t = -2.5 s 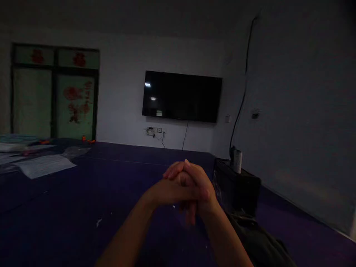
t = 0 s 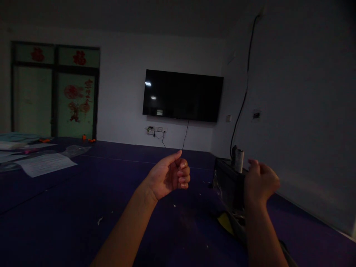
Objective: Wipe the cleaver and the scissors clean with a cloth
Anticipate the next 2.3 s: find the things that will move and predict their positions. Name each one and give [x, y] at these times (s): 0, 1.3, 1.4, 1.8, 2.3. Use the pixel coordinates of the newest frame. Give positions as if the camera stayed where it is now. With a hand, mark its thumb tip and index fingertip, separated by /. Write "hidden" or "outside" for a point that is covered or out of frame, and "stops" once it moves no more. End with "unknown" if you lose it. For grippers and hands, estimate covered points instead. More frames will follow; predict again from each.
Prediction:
left hand: [181, 152]/[181, 168] [121, 143]/[110, 144] [117, 145]/[105, 144] [111, 142]/[103, 143] [113, 138]/[107, 141]
right hand: [254, 161]/[248, 161] [229, 177]/[264, 185] [229, 177]/[263, 185] [228, 176]/[261, 183] [231, 174]/[253, 172]

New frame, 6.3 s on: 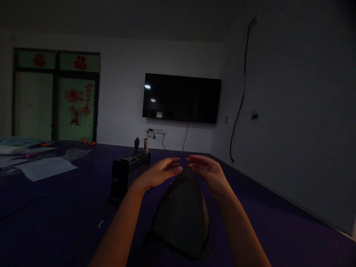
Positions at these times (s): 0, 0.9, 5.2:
dark gray and yellow cloth: [182, 214] [179, 207] [209, 233]
left hand: [181, 169]/[181, 160] [180, 173]/[181, 171] unknown
right hand: [192, 169]/[191, 157] [184, 169]/[183, 156] [205, 203]/[200, 205]

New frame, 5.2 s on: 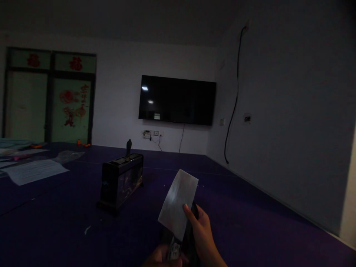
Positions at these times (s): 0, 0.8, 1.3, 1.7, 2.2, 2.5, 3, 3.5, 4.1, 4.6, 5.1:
dark gray and yellow cloth: [190, 237] [177, 219] [177, 220] [177, 223] [177, 228] [177, 229] [177, 228] [177, 226] [171, 227] [174, 231] [173, 230]
steel cleaver: hidden [156, 204] [153, 201] [157, 203] [159, 203] [162, 204] [164, 206] stops
right hand: [186, 206]/[183, 208] [178, 217]/[181, 210] [176, 233]/[167, 224] [173, 240]/[159, 226] [170, 247]/[158, 233] [171, 248]/[159, 235] [170, 245]/[160, 232] [174, 237]/[163, 225] [176, 231]/[166, 217] [168, 245]/[158, 229] [172, 237]/[161, 225]

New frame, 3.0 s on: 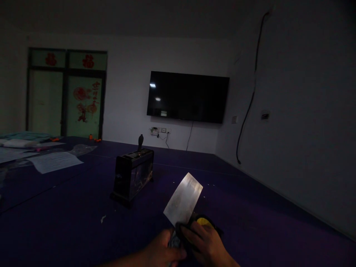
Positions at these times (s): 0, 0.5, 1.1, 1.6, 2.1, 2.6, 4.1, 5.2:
right hand: [191, 242]/[179, 228] [194, 235]/[182, 221] [196, 229]/[186, 213] [188, 242]/[178, 225] [192, 234]/[180, 221] [200, 222]/[190, 205] [199, 217]/[192, 204] [187, 244]/[177, 228]

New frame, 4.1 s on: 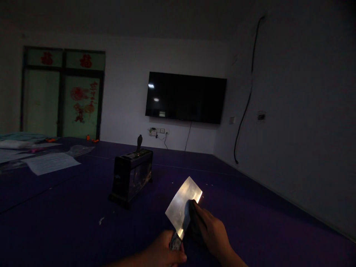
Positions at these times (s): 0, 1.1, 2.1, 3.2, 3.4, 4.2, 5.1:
dark gray and yellow cloth: [194, 222] [195, 230] [195, 229] [199, 224] [199, 225] [197, 222] [195, 223]
left hand: [187, 261]/[182, 252] [190, 258]/[183, 246] [190, 258]/[184, 246] outside/[181, 257] outside/[181, 258] outside/[181, 256] outside/[181, 257]
right hand: [199, 218]/[192, 204] [188, 245]/[177, 229] [188, 246]/[177, 229] [205, 212]/[200, 199] [205, 212]/[202, 198] [201, 217]/[196, 203] [200, 218]/[195, 204]

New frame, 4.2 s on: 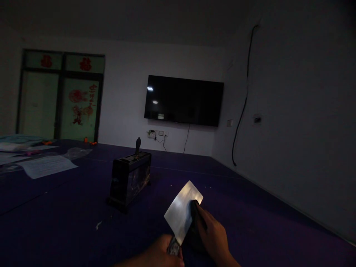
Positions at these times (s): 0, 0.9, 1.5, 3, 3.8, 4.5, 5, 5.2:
dark gray and yellow cloth: [196, 225] [194, 226] [186, 231] [187, 239] [193, 227] [188, 230] [201, 224] [198, 224]
steel cleaver: [182, 212] [183, 213] [183, 210] [185, 212] [183, 214] [181, 212] [186, 218] [185, 218]
left hand: outside/[180, 260] outside/[180, 260] outside/[181, 255] [185, 265]/[184, 253] outside/[181, 261] outside/[181, 258] outside/[181, 264] outside/[181, 264]
right hand: [200, 219]/[194, 206] [198, 221]/[193, 207] [189, 237]/[177, 223] [181, 250]/[173, 233] [200, 221]/[191, 206] [198, 229]/[184, 213] [212, 216]/[202, 197] [209, 219]/[197, 201]

